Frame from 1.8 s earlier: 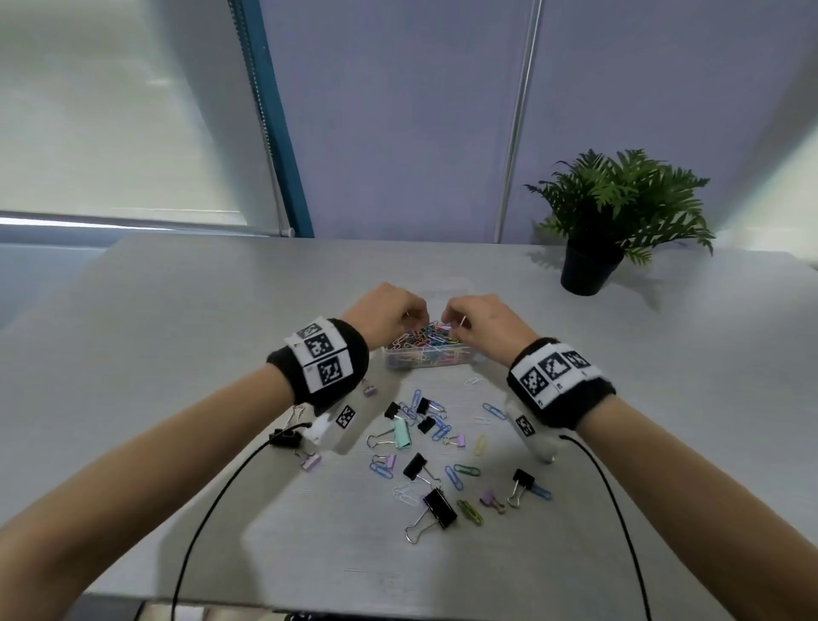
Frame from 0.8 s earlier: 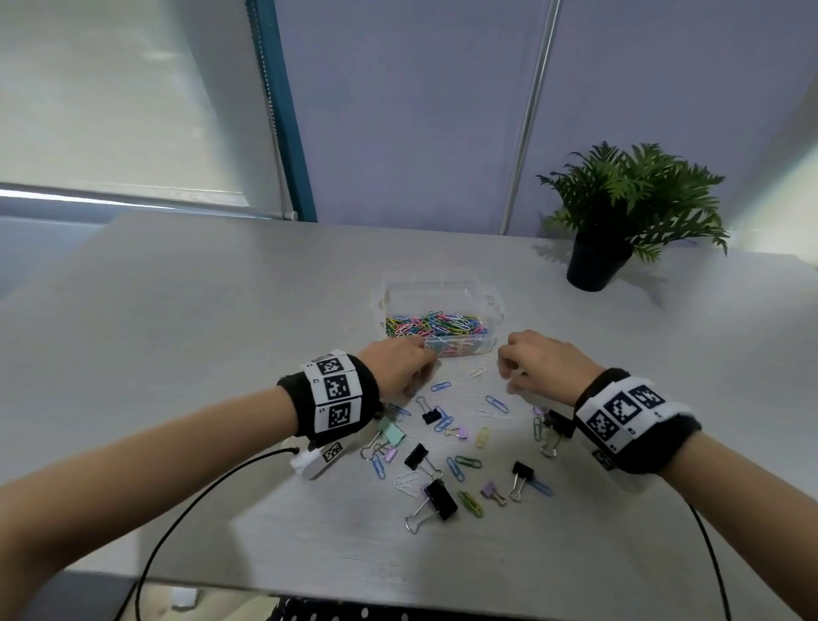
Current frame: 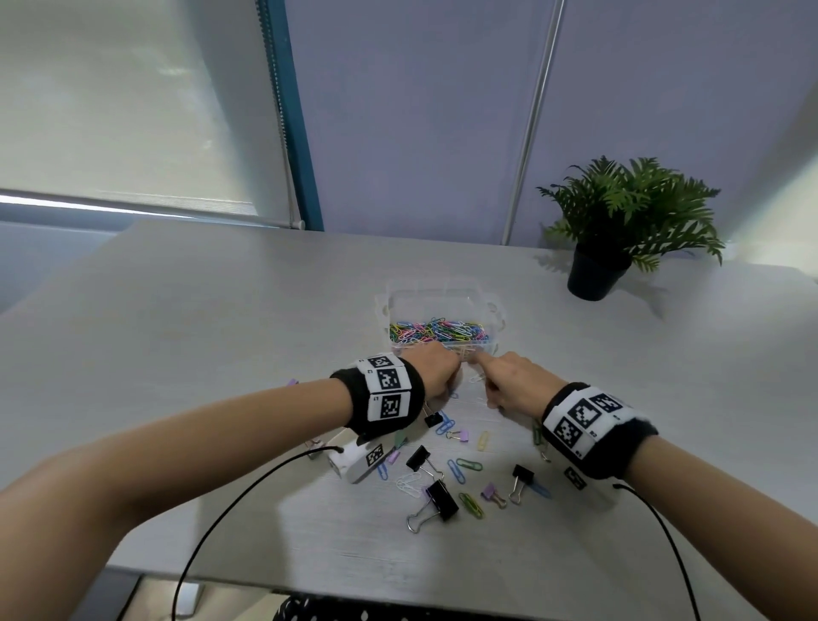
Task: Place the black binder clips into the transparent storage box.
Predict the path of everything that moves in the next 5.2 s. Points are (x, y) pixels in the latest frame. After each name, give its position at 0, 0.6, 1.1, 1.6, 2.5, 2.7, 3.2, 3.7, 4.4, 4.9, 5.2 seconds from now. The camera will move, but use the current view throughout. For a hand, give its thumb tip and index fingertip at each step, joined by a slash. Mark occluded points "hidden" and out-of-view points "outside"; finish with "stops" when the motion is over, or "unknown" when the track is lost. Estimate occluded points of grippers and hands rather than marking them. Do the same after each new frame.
left hand: (437, 383)/(449, 390) (439, 410)/(451, 407) (445, 422)/(446, 417) (437, 378)/(442, 382) (399, 355)/(409, 359) (379, 410)/(389, 419) (375, 461)/(386, 471) (386, 459)/(391, 465) (424, 494)/(419, 463) (417, 476)/(417, 475) (414, 486)/(412, 478)
right hand: (491, 392)/(471, 364) (497, 389)/(487, 385) (479, 396)/(480, 387) (493, 399)/(478, 397) (470, 356)/(460, 351) (464, 444)/(470, 434) (457, 451)/(448, 450) (468, 449)/(463, 461) (481, 486)/(475, 480) (482, 472)/(469, 472) (480, 475)/(471, 484)

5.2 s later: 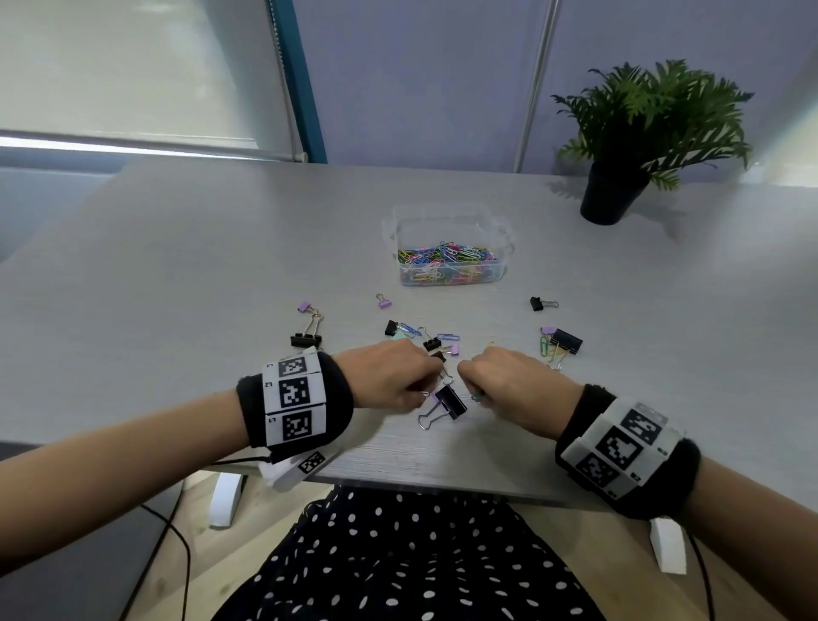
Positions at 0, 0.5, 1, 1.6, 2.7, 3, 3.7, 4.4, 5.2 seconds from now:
large black binder clip: (566, 342) (566, 342) (566, 342) (566, 342) (566, 342) (566, 342) (566, 342) (570, 328) (545, 341)
left hand: (424, 391)/(422, 385) (431, 233)/(434, 231) (432, 244)/(436, 247) (405, 320)/(410, 322) (411, 287)/(411, 289) (494, 291)/(497, 292) (541, 337)/(548, 341) (450, 220)/(466, 235) (402, 238)/(376, 230)
right hand: (486, 381)/(478, 387) (475, 249)/(467, 239) (462, 245)/(454, 243) (455, 320)/(452, 331) (488, 349)/(487, 342) (539, 327)/(545, 323) (541, 400)/(553, 383) (569, 336)/(557, 334) (550, 347)/(543, 347)

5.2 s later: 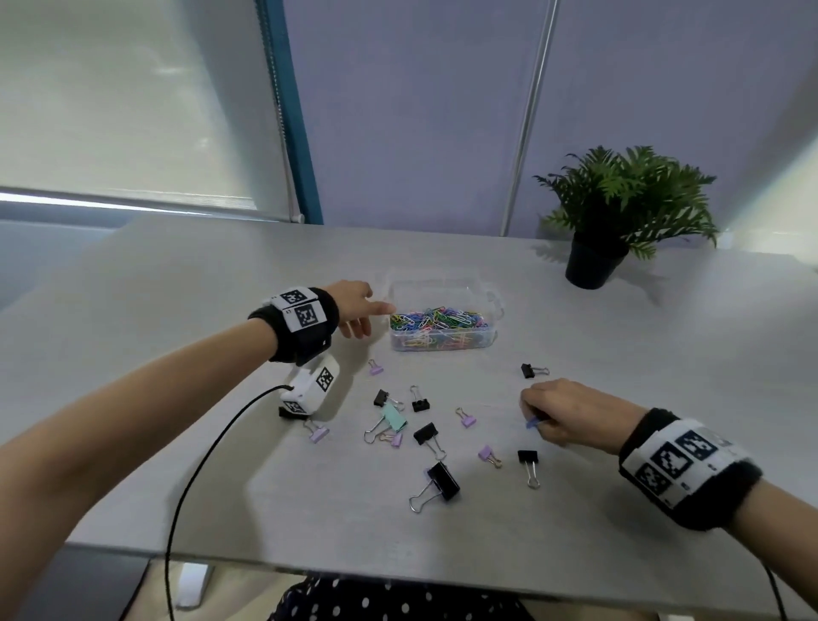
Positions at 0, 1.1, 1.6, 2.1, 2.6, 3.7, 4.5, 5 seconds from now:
large black binder clip: (538, 411) (557, 417) (553, 419) (554, 385) (546, 382) (554, 352) (457, 301) (457, 301)
wide black binder clip: (291, 412) (291, 412) (339, 408) hidden hidden (361, 410) (364, 407) (357, 401)
left hand: (395, 305)/(369, 294) (302, 363)/(318, 331) (338, 434)/(341, 393) (392, 413)/(415, 406) (401, 410)/(406, 398) (387, 290)/(393, 275) (378, 430)/(368, 391) (355, 387)/(363, 384)
right hand: (543, 418)/(537, 419) (556, 442)/(536, 426) (551, 419)/(547, 433) (549, 398)/(551, 399) (495, 340)/(492, 338) (540, 368)/(536, 366) (511, 307)/(506, 302) (524, 410)/(514, 373)

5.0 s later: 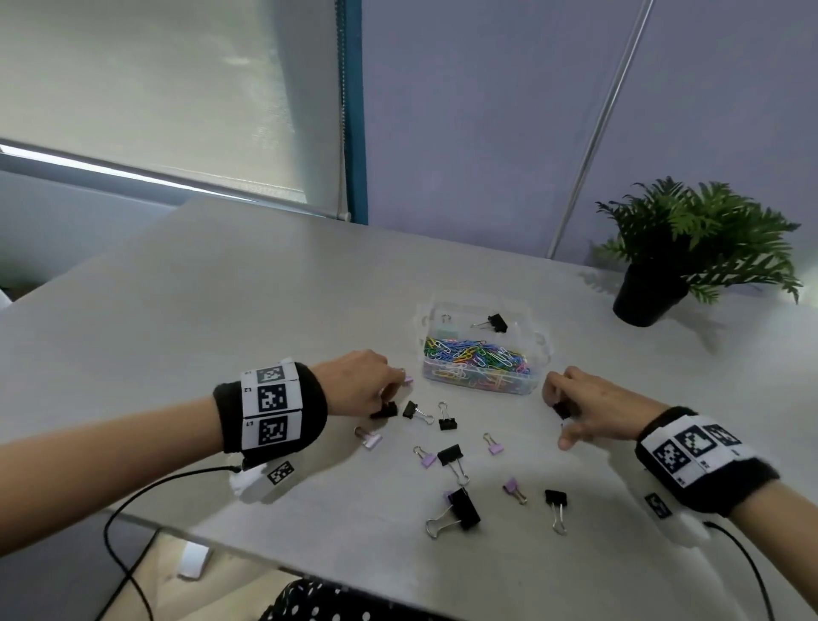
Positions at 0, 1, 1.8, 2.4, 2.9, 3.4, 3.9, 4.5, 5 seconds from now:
large black binder clip: (463, 510) (463, 510) (463, 510) (463, 510) (463, 465) (496, 320) stops
medium black binder clip: (556, 498) (556, 498) (556, 498) (556, 498) (556, 498) (556, 498) (554, 496) (541, 487) (533, 464)
small black binder clip: (562, 408) (552, 428) (527, 298) (465, 316) stops
wide black binder clip: (383, 410) (456, 296) (458, 324) stops
left hand: (385, 395)/(392, 393) (453, 304)/(465, 303) (367, 402)/(359, 346) (379, 429)/(378, 398) (379, 431)/(381, 415) (345, 381)/(348, 361) (339, 381)/(342, 372) (337, 365)/(331, 354) (324, 370)/(334, 359)
right hand: (556, 446)/(550, 406) (564, 442)/(547, 425) (531, 317)/(530, 299) (516, 430)/(507, 405) (454, 480)/(444, 458) (504, 315)/(491, 308) (545, 518)/(535, 479) (537, 493)/(548, 476) (531, 467)/(515, 463)

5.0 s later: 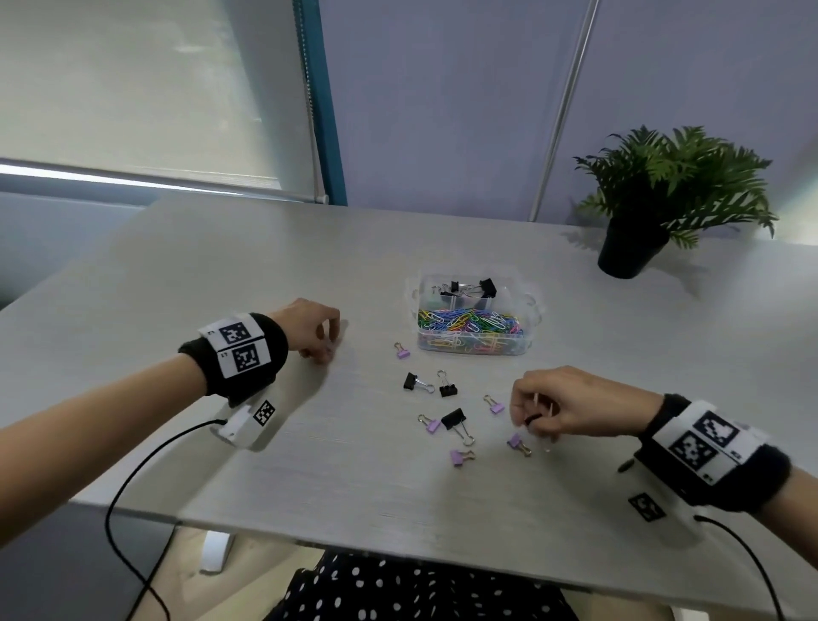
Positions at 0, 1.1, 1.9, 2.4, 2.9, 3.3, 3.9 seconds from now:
medium black binder clip: (534, 419) (503, 263) hidden hidden hidden hidden hidden
small black binder clip: (410, 382) (410, 382) (410, 382) (421, 370) (419, 373) (415, 359) (457, 281)
small black binder clip: (447, 389) (447, 389) (447, 389) (447, 389) (457, 381) (471, 389) (494, 294)
left hand: (320, 353)/(329, 341) (446, 276)/(454, 273) (419, 402)/(412, 348) (421, 378)/(414, 356) (416, 382)/(416, 366) (419, 374)/(412, 360) (449, 282)/(452, 269)
right hand: (532, 421)/(517, 419) (501, 264)/(496, 261) (490, 414)/(474, 387) (452, 375)/(454, 370) (458, 388)/(446, 372) (473, 400)/(465, 385) (499, 304)/(497, 293)

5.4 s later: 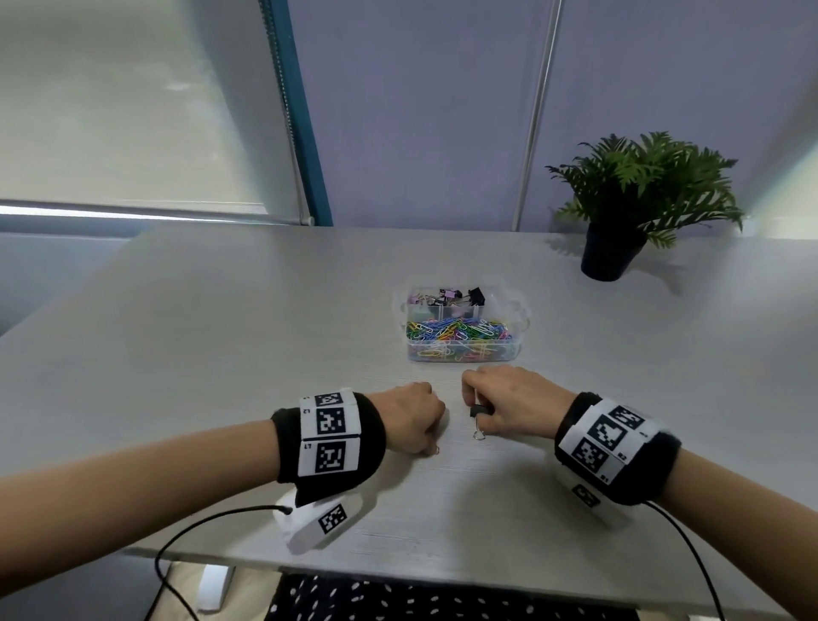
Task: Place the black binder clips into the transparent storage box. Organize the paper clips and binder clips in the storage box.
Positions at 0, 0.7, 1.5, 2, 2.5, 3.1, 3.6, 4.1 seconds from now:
transparent storage box: (461, 324) (461, 324) (461, 324) (423, 361) (404, 403) stops
medium black binder clip: (481, 410) (528, 280) hidden hidden hidden hidden hidden hidden
mint green binder clip: hidden hidden hidden (387, 328) (365, 366) stops
left hand: (435, 443)/(432, 430) (416, 436)/(425, 439) (399, 275)/(395, 259) (365, 353)/(360, 351) (335, 397)/(340, 385) (337, 399)/(340, 382) (336, 402)/(340, 389) (333, 405)/(342, 388)
right hand: (477, 414)/(468, 400) (520, 281)/(526, 273) (505, 291)/(492, 289) (504, 377)/(471, 368) (497, 442)/(439, 438) (458, 413)/(423, 423) (428, 424)/(384, 419) (412, 425)/(386, 424)

